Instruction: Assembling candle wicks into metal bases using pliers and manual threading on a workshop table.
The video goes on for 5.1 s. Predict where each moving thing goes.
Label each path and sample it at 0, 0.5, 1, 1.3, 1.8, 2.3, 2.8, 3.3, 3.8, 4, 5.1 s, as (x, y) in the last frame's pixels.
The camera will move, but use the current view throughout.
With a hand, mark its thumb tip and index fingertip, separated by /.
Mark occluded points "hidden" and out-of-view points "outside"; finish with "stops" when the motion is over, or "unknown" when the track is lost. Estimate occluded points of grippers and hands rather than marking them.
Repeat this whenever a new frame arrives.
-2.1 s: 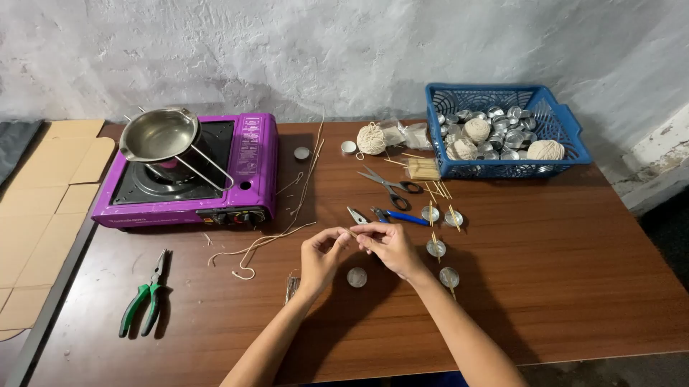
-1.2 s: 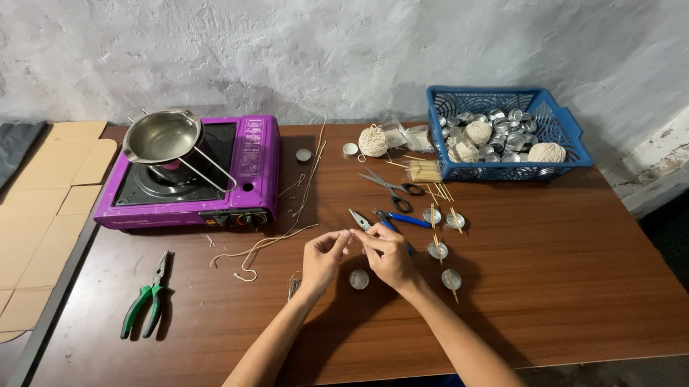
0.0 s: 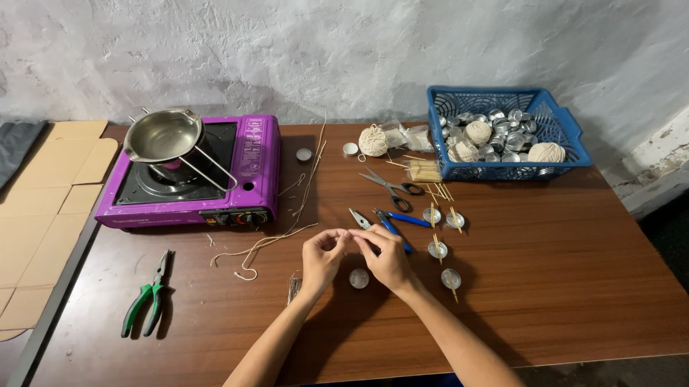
thin wooden wick-holder stick: (351, 232) (352, 229) (355, 232) (351, 237) (343, 245) (351, 231) (350, 238) (347, 240) (343, 249) (345, 244) (354, 229)
left hand: (348, 233)/(350, 233) (351, 234)/(351, 231) (351, 238)/(349, 234) (347, 236)/(344, 238) (340, 240)/(338, 240) (348, 237)/(345, 238) (348, 238)/(342, 237) (347, 242)/(343, 226) (343, 246)/(349, 240) (350, 243)/(352, 238) (354, 240)/(355, 231)
right hand: (354, 236)/(347, 231) (360, 233)/(353, 228) (365, 235)/(356, 230) (361, 240)/(352, 235) (352, 245)/(347, 245) (362, 234)/(355, 231) (357, 241)/(352, 239) (352, 244)/(348, 241) (351, 251)/(344, 250) (353, 244)/(346, 242) (361, 234)/(355, 231)

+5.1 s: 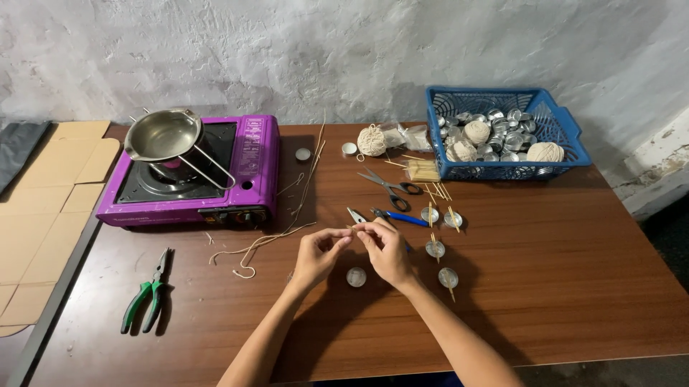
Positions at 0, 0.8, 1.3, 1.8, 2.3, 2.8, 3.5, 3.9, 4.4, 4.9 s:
red and black needle-nose pliers: (361, 219) (361, 219) (361, 219) (361, 219) (361, 219) (361, 219) (369, 226) (372, 235) (366, 245) (363, 245)
left hand: (352, 239)/(353, 230) (352, 235)/(351, 235) (352, 235)/(352, 234) (350, 236)/(351, 234) (354, 234)/(356, 232) (341, 230)/(345, 224) (341, 232)/(336, 222) (335, 231)/(328, 223) stops
right hand: (359, 232)/(353, 230) (353, 238)/(350, 231) (358, 237)/(350, 233) (355, 237)/(350, 229) (357, 238)/(352, 227) (399, 236)/(404, 227) (376, 248)/(387, 240) (391, 251)/(394, 263) (382, 265)/(387, 272) (374, 266)/(371, 261)

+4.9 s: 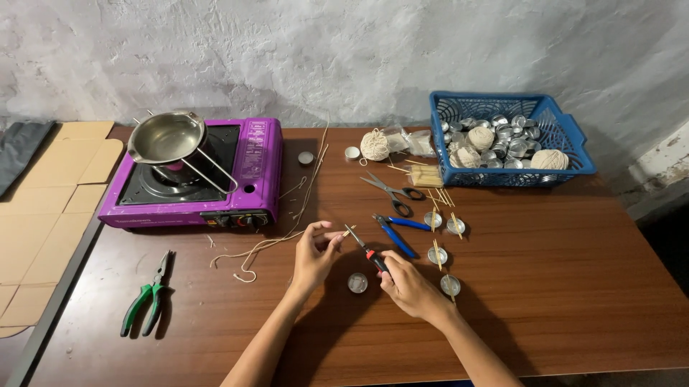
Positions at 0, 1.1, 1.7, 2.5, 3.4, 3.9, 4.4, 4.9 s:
left hand: (341, 236)/(332, 228) (346, 234)/(344, 226) (349, 232)/(350, 231) (347, 231)/(349, 228) (349, 232)/(351, 229) (350, 232)/(351, 229) (349, 231)/(351, 227) (352, 234)/(348, 223)
right hand: (378, 272)/(374, 266) (373, 265)/(372, 270) (373, 262)/(372, 265) (370, 260)/(380, 279) (374, 262)/(378, 276) (373, 264)/(379, 276) stops

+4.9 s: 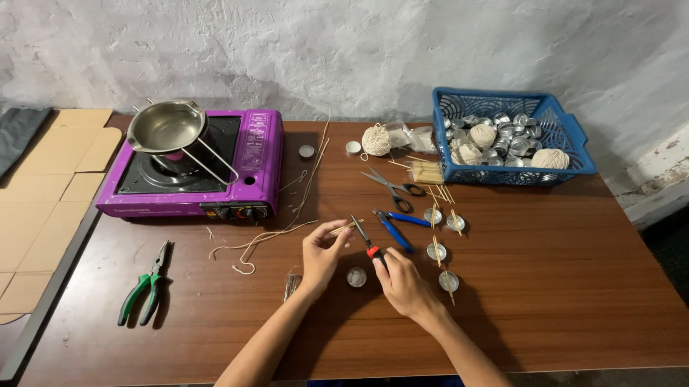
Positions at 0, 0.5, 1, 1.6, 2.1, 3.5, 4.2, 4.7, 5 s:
thin wooden wick-holder stick: (348, 226) (350, 224) (350, 223) (331, 215) (336, 215) (366, 225) stops
red and black needle-nose pliers: (374, 252) (369, 251) (368, 250) (373, 246) (367, 237) stops
left hand: (352, 229)/(348, 218) (346, 227)/(349, 228) (344, 227)/(349, 226) (325, 217)/(328, 219) (332, 217)/(333, 209) (356, 230)/(355, 227) (360, 229)/(358, 226) (363, 232)/(362, 229) (365, 236)/(364, 232)
right hand: (373, 259)/(382, 276) (373, 261)/(377, 276) (371, 262)/(378, 276) (376, 260)/(382, 270) (367, 254)/(382, 252) (377, 234)/(379, 232) stops

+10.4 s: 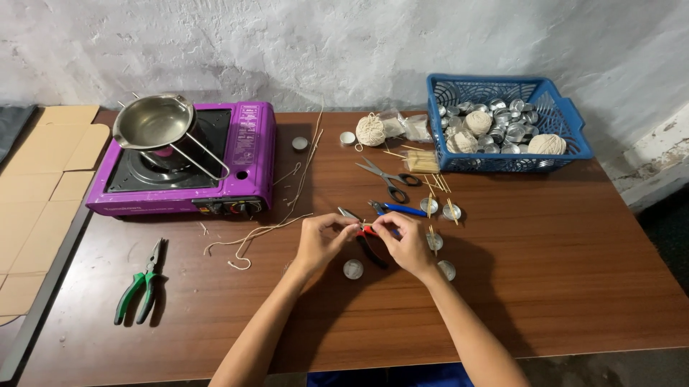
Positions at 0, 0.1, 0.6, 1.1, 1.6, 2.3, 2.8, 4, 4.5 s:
thin wooden wick-holder stick: (365, 224) (364, 227) (363, 257) (353, 273) (353, 273) (354, 274) (354, 276) (361, 271) (455, 244)
small metal tealight cup: (353, 269) (353, 269) (353, 269) (353, 269) (353, 269) (353, 269) (353, 269) (360, 270) (455, 242)
left hand: (360, 228)/(360, 222) (357, 231)/(357, 226) (350, 253)/(354, 250) (342, 256)/(353, 257) (344, 257)/(353, 257) (343, 255)/(352, 256) (341, 255)/(352, 253) (347, 284)/(344, 263) (357, 267)/(348, 254)
right hand: (372, 226)/(372, 226) (373, 227)/(373, 228) (372, 267)/(369, 266) (357, 287)/(355, 287) (359, 287)/(357, 289) (353, 291)/(357, 289) (354, 295)/(357, 283) (367, 281)/(365, 261) (459, 258)/(460, 237)

